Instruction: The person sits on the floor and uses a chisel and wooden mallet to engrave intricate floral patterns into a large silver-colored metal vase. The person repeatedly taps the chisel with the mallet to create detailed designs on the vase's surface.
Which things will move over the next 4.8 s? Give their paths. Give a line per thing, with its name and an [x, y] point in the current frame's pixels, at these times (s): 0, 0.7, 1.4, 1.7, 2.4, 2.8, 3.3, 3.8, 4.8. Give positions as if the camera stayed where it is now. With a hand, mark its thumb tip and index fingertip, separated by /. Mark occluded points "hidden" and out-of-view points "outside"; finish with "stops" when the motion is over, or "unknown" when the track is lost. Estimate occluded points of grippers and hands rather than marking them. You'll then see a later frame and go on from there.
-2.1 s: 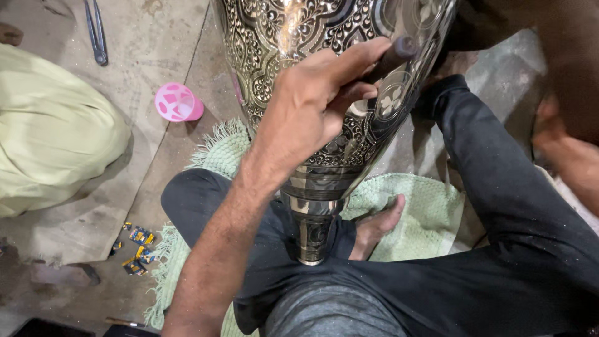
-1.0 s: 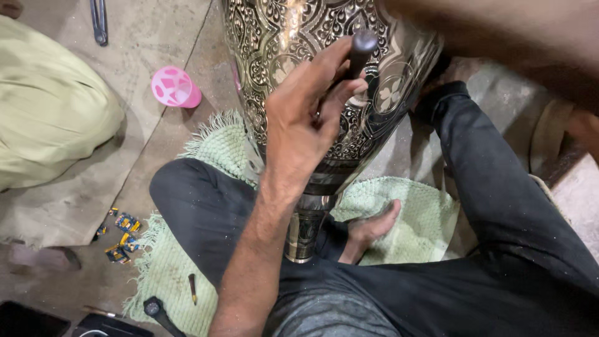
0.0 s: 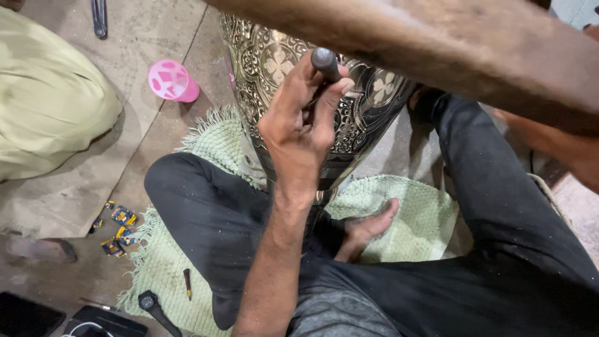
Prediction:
dark metal chisel: [327, 66] hidden hidden [311, 92] [317, 90] [321, 98] [326, 99] [335, 101] [462, 51]
flat wooden mallet stick: [431, 47] [377, 94] [413, 107] [416, 42] [328, 128] [307, 151] [348, 131] [339, 157] [494, 195]
left hand: [337, 86]/[323, 60] [330, 101]/[330, 94] [331, 112]/[321, 98] [333, 96]/[315, 82] [347, 108]/[331, 101] [358, 99]/[337, 88] [358, 104]/[332, 86] [362, 100]/[342, 82] [431, 71]/[474, 34]
right hand: [513, 126]/[532, 89] [499, 135]/[518, 90] [494, 120]/[516, 96] [491, 119]/[509, 87] [469, 114]/[482, 78] [508, 116]/[486, 77] [495, 128]/[474, 87] [489, 110]/[491, 88] [464, 241]/[461, 219]

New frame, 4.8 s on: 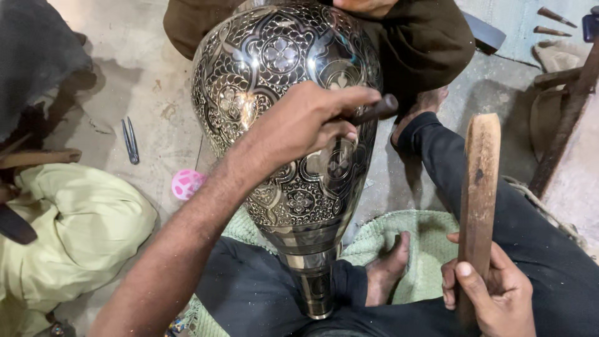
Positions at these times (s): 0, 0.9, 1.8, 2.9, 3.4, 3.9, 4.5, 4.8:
dark metal chisel: [374, 110] [374, 124] [368, 115] [358, 111] [353, 122] [376, 105] [372, 106] [379, 110]
flat wooden mallet stick: [478, 211] [483, 169] [470, 148] [437, 116] [419, 142] [468, 173] [441, 156] [477, 160]
left hand: [358, 131]/[378, 97] [348, 132]/[379, 108] [348, 136]/[367, 104] [342, 134]/[350, 109] [338, 138]/[351, 110] [360, 126]/[381, 87] [355, 126]/[372, 92] [361, 127]/[381, 97]
right hand: [462, 263]/[457, 240] [434, 226]/[450, 207] [436, 208]/[450, 197] [441, 181]/[450, 172] [433, 194]/[443, 179] [434, 221]/[437, 204] [437, 221]/[456, 204] [425, 222]/[436, 210]

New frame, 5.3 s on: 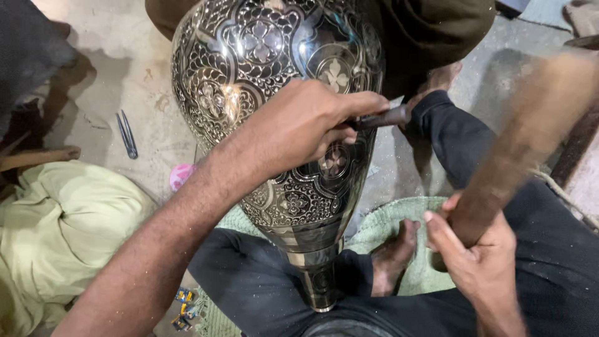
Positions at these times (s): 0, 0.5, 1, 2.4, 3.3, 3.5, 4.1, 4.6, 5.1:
dark metal chisel: [382, 118] [381, 114] [382, 114] [371, 112] [363, 115] [249, 62] [301, 82] [303, 79] [300, 100]
flat wooden mallet stick: [510, 159] [471, 152] [450, 153] [497, 131] [446, 143] [523, 131] [476, 55] [397, 15] [387, 49]
left hand: [356, 130]/[384, 102] [353, 131]/[380, 100] [350, 131]/[383, 97] [348, 136]/[363, 98] [338, 131]/[354, 105] [283, 93]/[275, 71] [299, 107]/[290, 63] [298, 110]/[295, 67] [298, 113]/[292, 76]
right hand: [432, 213]/[444, 206] [439, 215]/[452, 206] [435, 211]/[444, 199] [457, 177]/[471, 177] [460, 197]/[480, 180] [498, 210]/[519, 193] [513, 129]/[523, 82] [488, 62]/[487, 31] [507, 56]/[493, 20]

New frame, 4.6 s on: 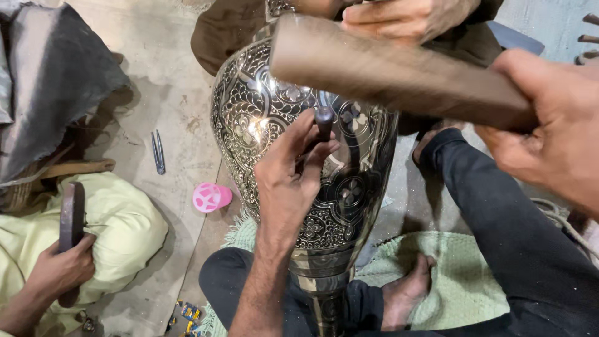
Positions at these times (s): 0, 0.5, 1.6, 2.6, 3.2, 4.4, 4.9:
dark metal chisel: [323, 124] [319, 141] hidden hidden hidden [335, 111] [331, 114]
flat wooden mallet stick: [407, 77] [397, 104] [362, 137] [323, 159] [312, 147] [441, 85] [427, 74]
left hand: [317, 149]/[316, 114] [317, 152]/[313, 121] [312, 163]/[309, 166] [319, 173]/[317, 171] [313, 168]/[307, 159] [315, 138]/[325, 95] [320, 138]/[325, 104]
right hand: [488, 120]/[486, 95] [506, 117]/[490, 87] [484, 120]/[456, 94] [444, 137]/[424, 113] [439, 133]/[423, 104] [499, 126]/[509, 114] [490, 116]/[495, 89]

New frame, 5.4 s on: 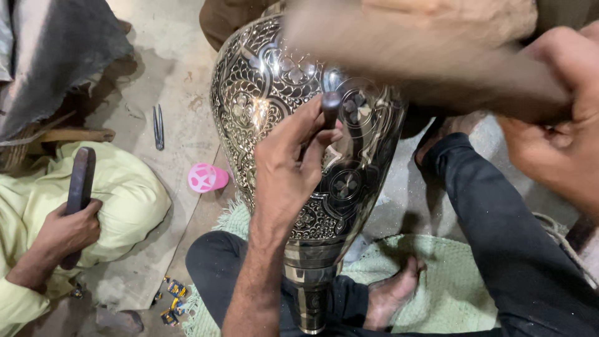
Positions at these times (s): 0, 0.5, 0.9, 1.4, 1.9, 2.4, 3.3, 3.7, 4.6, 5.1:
dark metal chisel: [330, 110] hidden hidden hidden hidden hidden hidden [259, 147] [228, 175] [390, 141]
flat wooden mallet stick: [431, 61] [400, 103] [365, 113] [361, 120] [294, 119] [344, 137] [362, 134] [492, 230] [503, 243] [510, 250]
left hand: [321, 137]/[325, 98] [314, 140]/[324, 121] [321, 141]/[317, 128] [320, 149]/[317, 150] [318, 156]/[319, 150] [318, 157]/[319, 155] [286, 152]/[275, 139] [271, 170]/[265, 138] [247, 194]/[243, 170] [384, 164]/[393, 131]
right hand: [506, 105]/[516, 80] [500, 107]/[503, 90] [482, 119]/[475, 89] [464, 107]/[450, 84] [456, 119]/[457, 97] [457, 129]/[451, 98] [480, 148]/[478, 129] [489, 326]/[500, 283] outside [474, 320]/[488, 294]

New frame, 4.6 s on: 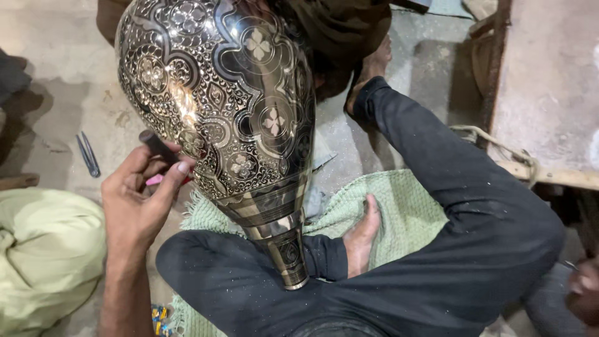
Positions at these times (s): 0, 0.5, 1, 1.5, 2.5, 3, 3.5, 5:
dark metal chisel: [161, 149] [307, 77] [321, 86] [337, 136] [339, 139] [339, 144] [337, 151] [342, 178]
flat wooden mallet stick: [437, 148] [444, 154] [417, 137] [398, 182] [406, 170] [422, 171] [412, 175] [375, 197]
left hand: [187, 163]/[177, 142] [309, 101]/[306, 66] [317, 113]/[315, 74] [326, 153]/[338, 123] [311, 146]/[341, 126] [317, 149]/[344, 131] [319, 157]/[343, 139] [318, 182]/[339, 175]
right hand: [527, 256]/[550, 231] [431, 223]/[438, 199] [421, 209]/[430, 178] [387, 232]/[384, 210] [384, 242]/[389, 230] [378, 235]/[385, 229] [373, 233]/[379, 232] [335, 241]/[344, 241]

